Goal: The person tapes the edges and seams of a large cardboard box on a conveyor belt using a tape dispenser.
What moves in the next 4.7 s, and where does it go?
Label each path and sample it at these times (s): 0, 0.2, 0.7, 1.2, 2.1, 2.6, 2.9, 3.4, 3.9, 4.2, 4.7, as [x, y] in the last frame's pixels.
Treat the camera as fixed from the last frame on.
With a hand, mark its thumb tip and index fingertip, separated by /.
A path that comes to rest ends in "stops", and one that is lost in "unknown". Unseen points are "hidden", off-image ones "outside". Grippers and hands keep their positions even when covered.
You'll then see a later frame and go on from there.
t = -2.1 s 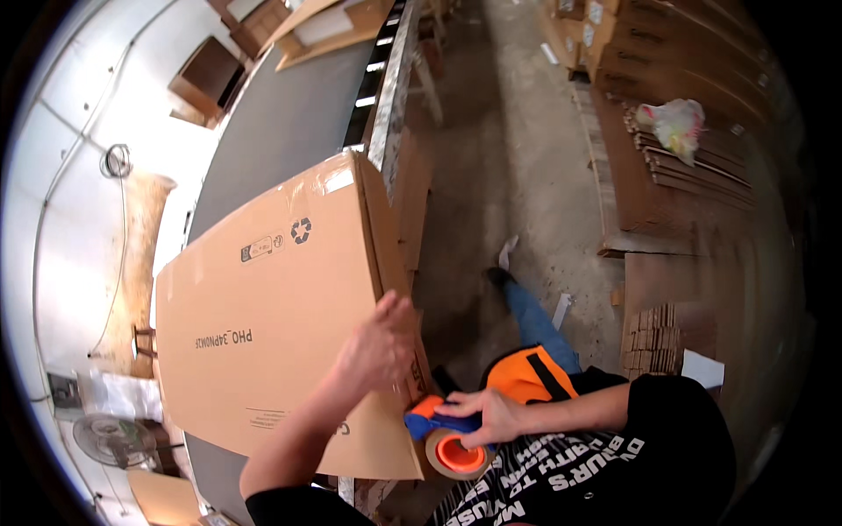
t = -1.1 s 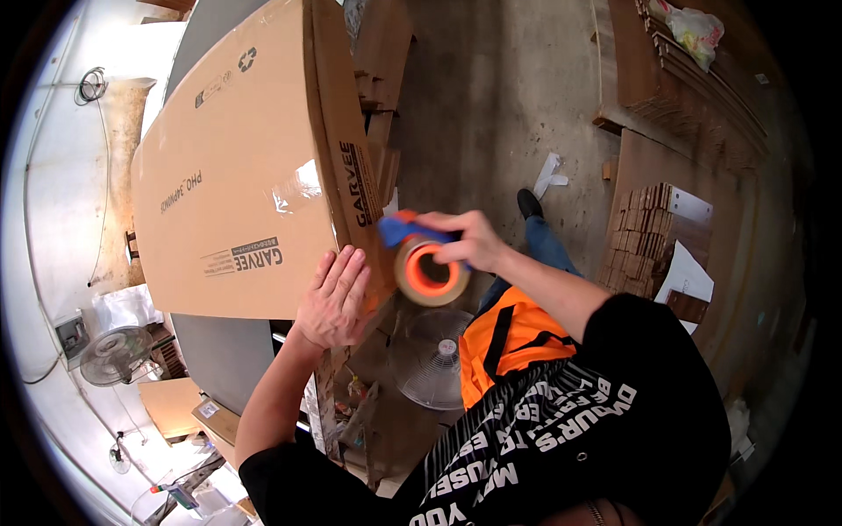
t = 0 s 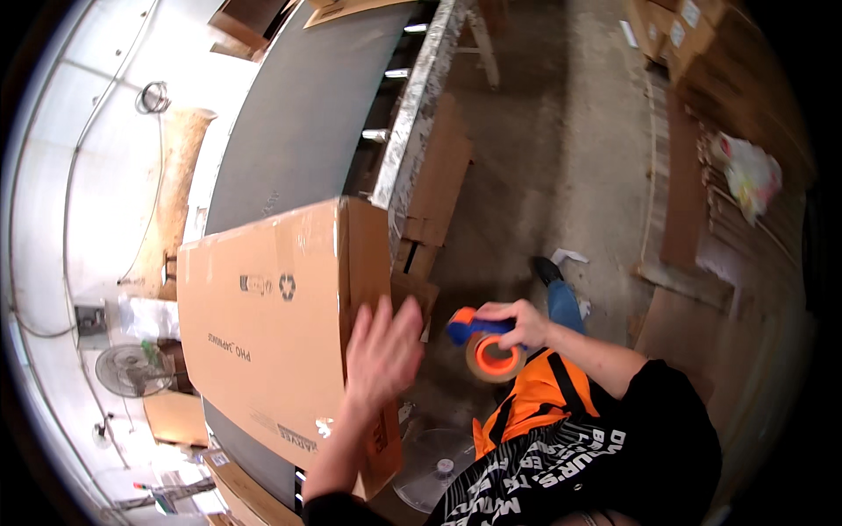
blue and orange tape dispenser: [487, 345] [512, 308] [393, 228] [426, 384] [476, 373] [419, 317] [325, 160] [387, 172] [421, 209] [326, 103] [303, 289]
large flat cardboard box: [283, 329] [274, 314] [256, 275] [262, 262] [239, 306] [266, 349] [238, 313] [217, 312] [264, 298] [230, 294] [239, 302]
left hand: [412, 349]/[409, 320] [362, 227]/[347, 223] [326, 218]/[289, 207] [341, 245]/[351, 250] [339, 270]/[339, 263] [352, 506]/[383, 514] [388, 420]/[422, 428] [321, 474]/[314, 479] [280, 469]/[285, 463] [339, 467]/[341, 456] [303, 463]/[299, 461]
right hand: [501, 345]/[474, 319] [521, 274]/[496, 250] [370, 162]/[348, 166] [428, 317]/[419, 320] [459, 330]/[426, 341] [353, 289]/[329, 246] [272, 151]/[260, 155] [314, 196]/[299, 164] [337, 226]/[344, 172] [284, 107]/[278, 98] [236, 288]/[242, 287]

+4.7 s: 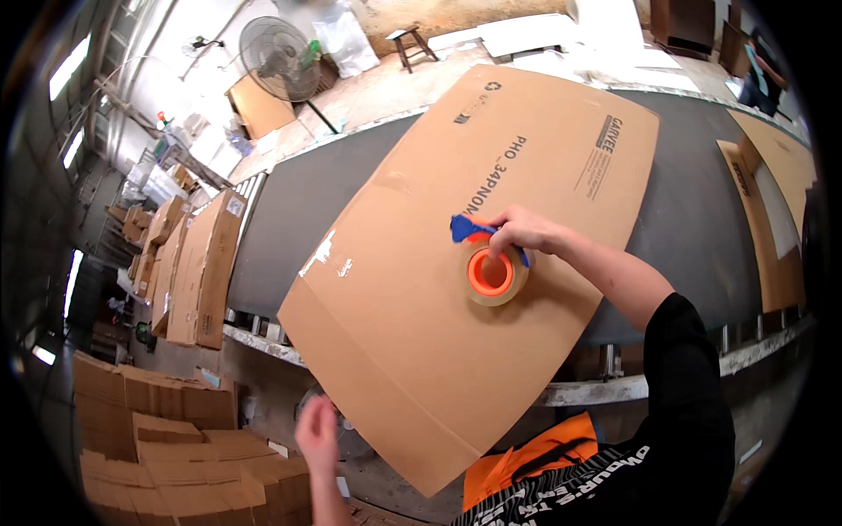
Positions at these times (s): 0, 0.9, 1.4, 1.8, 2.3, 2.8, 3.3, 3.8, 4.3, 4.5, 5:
blue and orange tape dispenser: [491, 260] [500, 246] [500, 246] [500, 246] [539, 260] [605, 341] [590, 400] [570, 453] [502, 433] [463, 427] [634, 410]
large flat cardboard box: [474, 256] [530, 297] [602, 357] [604, 354] [546, 327] [531, 340] [550, 349] [490, 363] [467, 358] [479, 361] [507, 325]
left hand: [327, 411]/[324, 399] [336, 289]/[324, 286] [501, 469]/[486, 420] [531, 467]/[538, 427] [579, 452]/[614, 409] [572, 442]/[591, 396] [567, 446]/[591, 403] [413, 457]/[409, 419] [420, 459]/[451, 451] [407, 453]/[430, 443] [365, 450]/[381, 439]
right hand: [492, 252]/[492, 249] [543, 415]/[579, 382] [624, 431]/[631, 413] [668, 437]/[649, 434] [611, 286]/[607, 241] [657, 421]/[667, 385] [585, 470]/[593, 459] [534, 516]/[549, 494] [430, 502]/[447, 491] [438, 480]/[446, 465] [663, 455]/[659, 443]

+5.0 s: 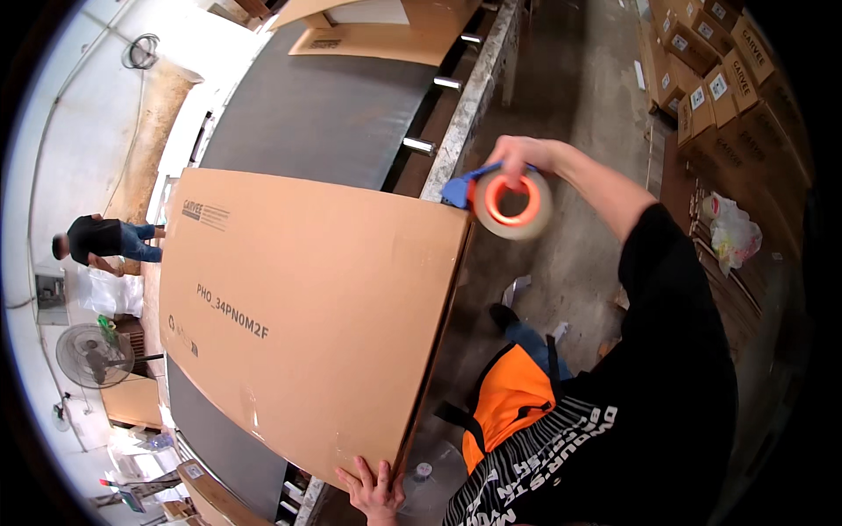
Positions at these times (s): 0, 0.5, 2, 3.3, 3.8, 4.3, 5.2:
blue and orange tape dispenser: [501, 200] [537, 262] [540, 338] [515, 316] [495, 381] [418, 418] [392, 501]
large flat cardboard box: [309, 309] [303, 320] [325, 333] [325, 333] [325, 333] [325, 333] [310, 457]
left hand: [399, 474]/[382, 458] [395, 486]/[370, 469] [365, 139]/[354, 159] [494, 315]/[465, 297] [410, 258]/[386, 235] [398, 292]/[381, 261] [394, 424]/[389, 414]
right hand: [520, 187]/[505, 188] [559, 270]/[544, 230] [560, 358]/[560, 319] [523, 348]/[547, 285] [511, 393]/[507, 345] [435, 423]/[425, 376] [400, 512]/[391, 479]

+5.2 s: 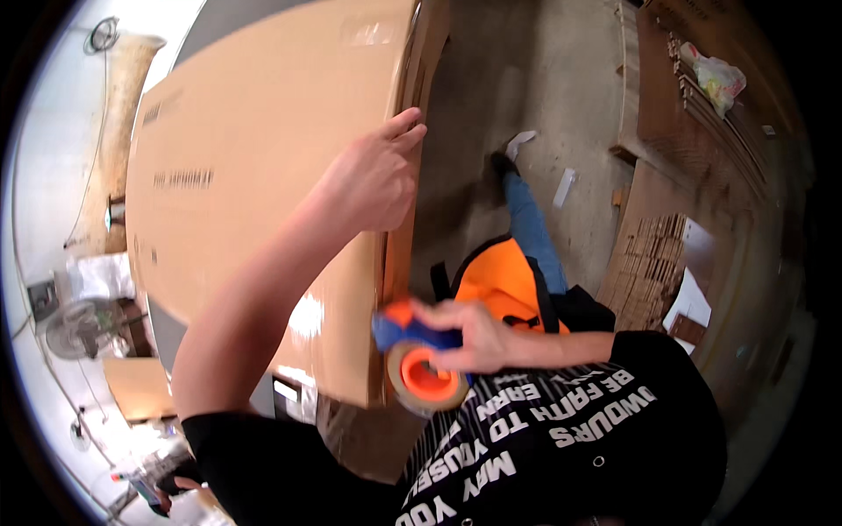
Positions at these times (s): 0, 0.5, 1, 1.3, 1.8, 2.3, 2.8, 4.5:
blue and orange tape dispenser: [420, 358] [415, 445] [330, 425] [449, 378] [456, 356] [463, 332] [530, 161] [462, 174]
large flat cardboard box: [270, 178] [270, 288] [282, 281] [287, 302] [297, 264] [278, 250] [260, 209] [240, 126]
left hand: [402, 192]/[394, 186] [393, 340]/[385, 325] [371, 395]/[394, 378] [388, 415]/[381, 379] [378, 421]/[394, 404] [376, 420]/[388, 393] [412, 179]/[421, 136] [406, 142]/[377, 126]
right hand: [436, 363]/[413, 307] [423, 446]/[409, 400] [337, 434]/[330, 423] [462, 376]/[445, 340] [332, 420]/[332, 395] [482, 330]/[468, 286] [548, 163]/[535, 125] [496, 195]/[472, 207]

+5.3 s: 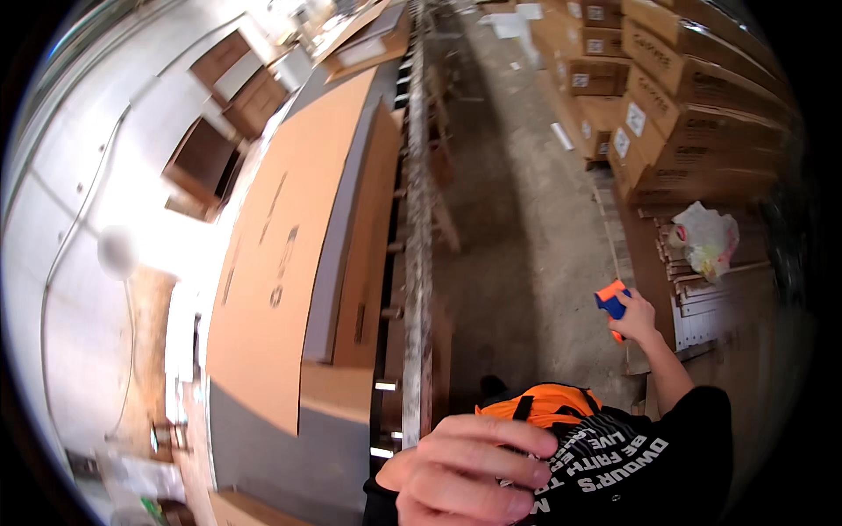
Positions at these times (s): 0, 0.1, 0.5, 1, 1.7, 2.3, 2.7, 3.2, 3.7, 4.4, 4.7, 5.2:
blue and orange tape dispenser: [613, 306] [639, 324] [601, 317] [514, 231] [412, 140] [392, 161] [392, 161] [392, 161] [392, 161] [392, 161] [392, 161] [396, 181]
large flat cardboard box: [296, 250] [296, 250] [296, 250] [296, 250] [314, 189] [329, 103] [293, 204] [283, 301] [317, 184] [327, 201] [325, 217] [320, 173]
left hand: [500, 524]/[503, 512] [506, 482]/[531, 460] [546, 174]/[573, 159] [387, 230]/[347, 223] [386, 274]/[344, 283] [367, 177]/[344, 172] [371, 219]/[352, 215] [406, 403]/[402, 403] [359, 217]/[321, 193] [391, 223]/[353, 217] [389, 215]/[356, 201] [390, 219]/[359, 202]
right hand: [611, 325]/[617, 297] [636, 332]/[648, 307] [603, 310]/[610, 288] [520, 190]/[512, 176] [401, 110]/[405, 112] [373, 175]/[362, 161] [386, 251]/[367, 257] [387, 267]/[364, 267] [404, 214]/[407, 211] [370, 171]/[368, 174] [380, 133]/[382, 135] [387, 146]/[393, 147]

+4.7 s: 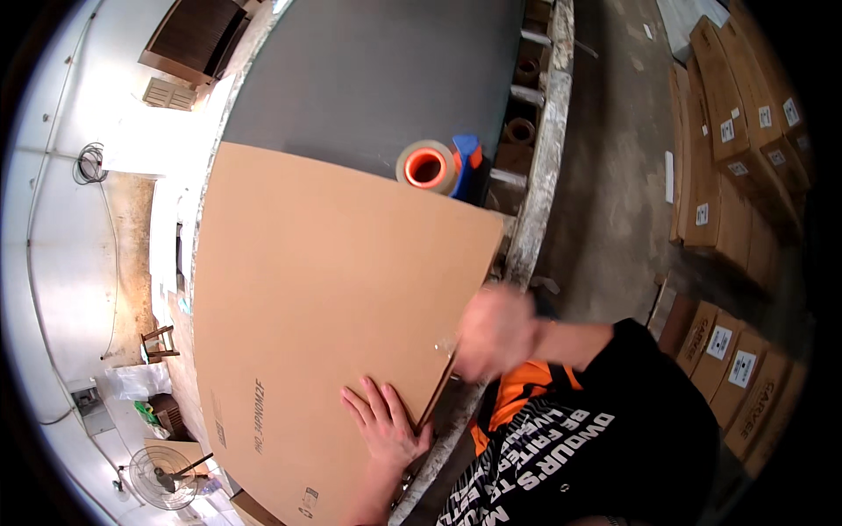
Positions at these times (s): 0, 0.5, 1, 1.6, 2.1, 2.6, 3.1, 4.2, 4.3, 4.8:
blue and orange tape dispenser: [438, 167] [458, 172] [335, 286] [512, 351] [493, 466] [365, 494] [409, 480] outside outside outside
large flat cardboard box: [329, 329] [322, 325] [294, 337] [320, 368] [313, 415] [309, 452] [311, 465] [303, 493] [300, 499] [298, 507]
left hand: [427, 421]/[384, 385] [427, 409]/[387, 375] [427, 376]/[380, 342] [427, 395]/[385, 364] [378, 485]/[344, 469] [380, 480]/[355, 469] [378, 485]/[346, 475] [350, 517]/[329, 512] [337, 524]/[325, 516] outside/[363, 522]
right hand: [467, 348]/[471, 340] [466, 180]/[475, 170] [374, 317]/[337, 275] [479, 377]/[476, 363] [513, 445]/[506, 417] [378, 487]/[369, 469] [436, 475]/[431, 457] outside/[382, 521] outside outside

